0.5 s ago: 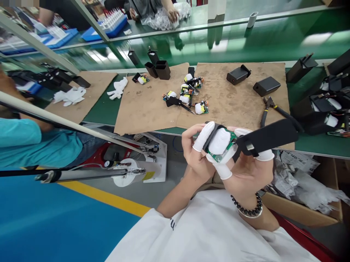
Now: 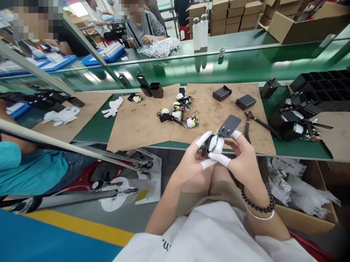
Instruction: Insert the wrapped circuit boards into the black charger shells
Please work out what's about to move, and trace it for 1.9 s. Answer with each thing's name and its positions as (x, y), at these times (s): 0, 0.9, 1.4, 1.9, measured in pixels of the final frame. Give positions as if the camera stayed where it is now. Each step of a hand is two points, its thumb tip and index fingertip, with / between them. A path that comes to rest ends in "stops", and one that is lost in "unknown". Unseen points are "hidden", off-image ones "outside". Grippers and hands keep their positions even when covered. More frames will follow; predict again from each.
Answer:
white-wrapped circuit board with black end cap: (215, 144) (223, 128) hidden hidden
black charger shell: (229, 127) (234, 124) (221, 104) outside
left hand: (220, 161)/(213, 133) (232, 138)/(224, 119) (217, 86)/(210, 70) outside
right hand: (208, 154)/(215, 133) (236, 122)/(227, 122) (227, 97)/(222, 100) outside

